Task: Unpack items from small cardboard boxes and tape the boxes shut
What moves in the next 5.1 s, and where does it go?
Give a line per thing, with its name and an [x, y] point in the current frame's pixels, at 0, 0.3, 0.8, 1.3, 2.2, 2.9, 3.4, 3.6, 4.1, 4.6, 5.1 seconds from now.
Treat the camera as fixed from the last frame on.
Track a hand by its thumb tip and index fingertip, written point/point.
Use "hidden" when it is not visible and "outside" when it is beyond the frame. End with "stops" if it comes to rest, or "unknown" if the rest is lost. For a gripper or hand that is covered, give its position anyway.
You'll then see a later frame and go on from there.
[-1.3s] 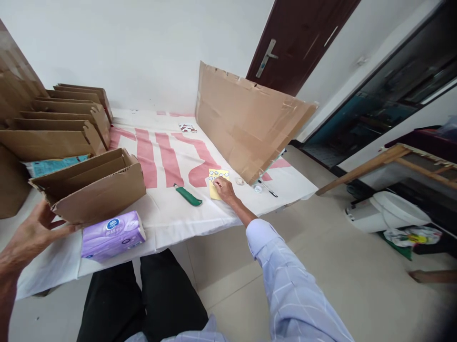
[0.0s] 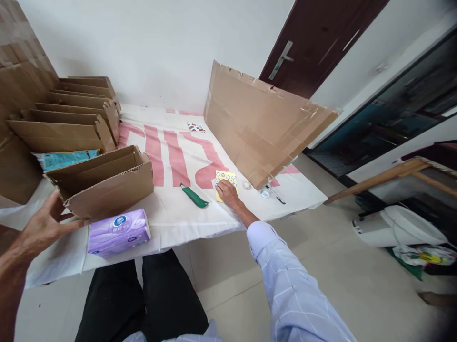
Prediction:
open small cardboard box: [104, 183] [104, 183] [107, 184] [115, 179] [127, 183] [91, 153] [65, 131] stops
purple tissue pack: [119, 234] [119, 234] [119, 234] [119, 234] [119, 234] [98, 219] [70, 204] [69, 204] [65, 195] [68, 184] [78, 171]
left hand: [97, 219]/[83, 184] [97, 218]/[83, 186] [98, 220]/[83, 187] [97, 215]/[75, 176] [92, 218]/[72, 182] [102, 233]/[92, 200] [74, 223]/[30, 211] [85, 222]/[70, 218] [82, 202]/[65, 205] [83, 191]/[67, 193] [90, 176]/[76, 177]
right hand: [217, 186]/[216, 191] [218, 185]/[215, 187] [219, 185]/[217, 186] [219, 181]/[214, 182] [150, 196]/[153, 163] unknown

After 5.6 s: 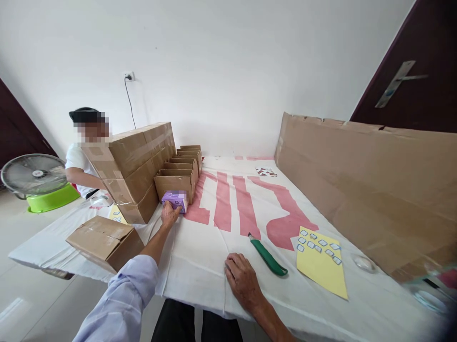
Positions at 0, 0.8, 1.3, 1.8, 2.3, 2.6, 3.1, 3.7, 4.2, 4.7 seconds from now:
small taped cardboard box: [105, 243] [105, 243] [105, 243] [105, 243] [105, 243] [104, 243] [162, 251] [177, 257] stops
green utility knife: [268, 256] [268, 256] [268, 256] [268, 256] [268, 256] [268, 256] [268, 256] [257, 250] [225, 225] [162, 237]
left hand: [179, 207]/[172, 206] [179, 207]/[174, 203] [179, 262]/[180, 253] unknown
right hand: [229, 266]/[225, 269] [225, 269]/[221, 271] [265, 257]/[263, 256] [220, 245]/[215, 240] [210, 265]/[207, 261] [173, 263]/[174, 249] [181, 256]/[186, 233] [261, 258]/[263, 257] [231, 231]/[230, 231] [173, 233]/[179, 238]

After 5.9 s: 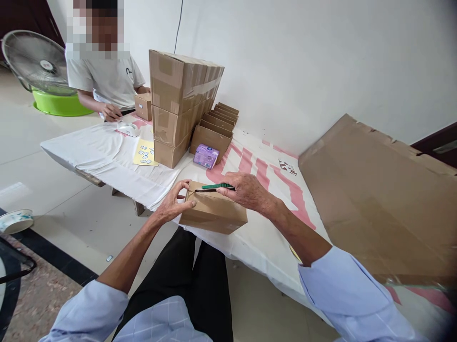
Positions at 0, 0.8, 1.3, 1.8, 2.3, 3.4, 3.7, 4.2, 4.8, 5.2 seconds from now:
green utility knife: [218, 187] [258, 197] [261, 230] [274, 239] stops
left hand: [194, 202]/[188, 193] [193, 201]/[189, 193] [196, 202]/[197, 183] [200, 207]/[198, 189] [201, 205]/[198, 195] [213, 195]/[212, 200] [212, 194]/[209, 200] [215, 194]/[214, 196] [233, 208]/[239, 212] [236, 205]/[233, 211]
right hand: [218, 186]/[224, 191] [255, 196]/[258, 199] [261, 233]/[259, 229] [217, 203]/[214, 199] [209, 196]/[204, 198] [234, 198]/[228, 200] [244, 202]/[237, 201] [245, 202]/[239, 197] [244, 209]/[237, 203] [245, 210]/[239, 204]

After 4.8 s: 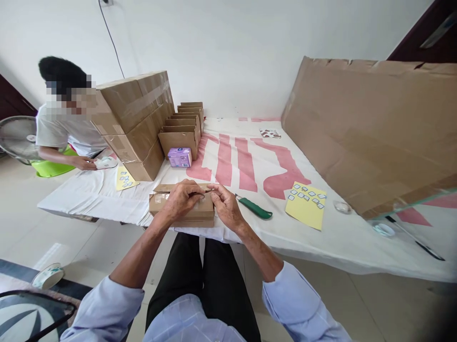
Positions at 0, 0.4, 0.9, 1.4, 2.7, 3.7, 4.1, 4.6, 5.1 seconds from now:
left hand: [201, 195]/[207, 196] [202, 191]/[203, 198] [200, 194]/[200, 195] [198, 191]/[199, 198] [175, 198]/[169, 180] [167, 212]/[168, 203] [149, 198]/[159, 193] [166, 197]/[168, 192] [169, 196]/[170, 193]
right hand: [209, 192]/[205, 189] [209, 192]/[205, 189] [209, 192]/[205, 189] [209, 193]/[205, 189] [212, 197]/[207, 194] [202, 196]/[199, 192] [202, 191]/[199, 195] [202, 193]/[200, 198] [202, 191]/[203, 199]

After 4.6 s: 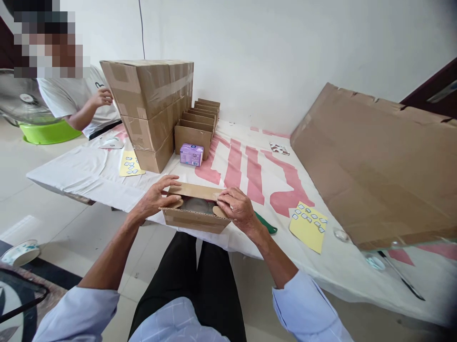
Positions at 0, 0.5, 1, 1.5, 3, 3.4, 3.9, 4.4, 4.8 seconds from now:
left hand: [182, 197]/[181, 190] [183, 196]/[182, 192] [183, 196]/[183, 193] [180, 198]/[182, 195] [186, 211]/[185, 192] [175, 200]/[174, 185] [171, 225]/[163, 182] [180, 232]/[163, 183] [185, 230]/[173, 186]
right hand: [217, 199]/[214, 203] [218, 196]/[216, 204] [217, 197]/[216, 205] [222, 194]/[222, 201] [209, 182]/[208, 182] [224, 203]/[224, 203] [224, 210]/[229, 211] [211, 216]/[203, 209] [208, 221]/[202, 210]

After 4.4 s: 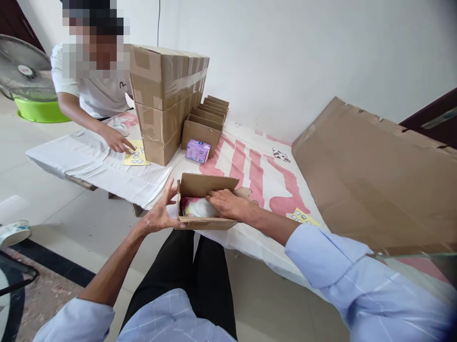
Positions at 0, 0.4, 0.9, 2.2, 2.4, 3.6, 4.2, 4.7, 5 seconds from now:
small taped cardboard box: [207, 202] [213, 207] [223, 206] [247, 174] [261, 184] stops
pink and teal wet wipes pack: [199, 207] [202, 207] [204, 202] [275, 203] [243, 215] [204, 180] [204, 180] [199, 187] [203, 171]
left hand: [187, 225]/[172, 176] [191, 224]/[182, 180] [196, 221]/[187, 177] [231, 194]/[224, 156] [223, 189]/[215, 162] [193, 172]/[194, 172] [195, 186]/[192, 174] [192, 190]/[188, 182] [194, 174]/[191, 167]
right hand: [215, 213]/[207, 205] [212, 218]/[207, 206] [219, 207]/[214, 201] [282, 214]/[281, 190] [248, 223]/[248, 203] [221, 189]/[216, 178] [222, 182]/[212, 186] [214, 186]/[208, 192] [221, 175]/[212, 175]

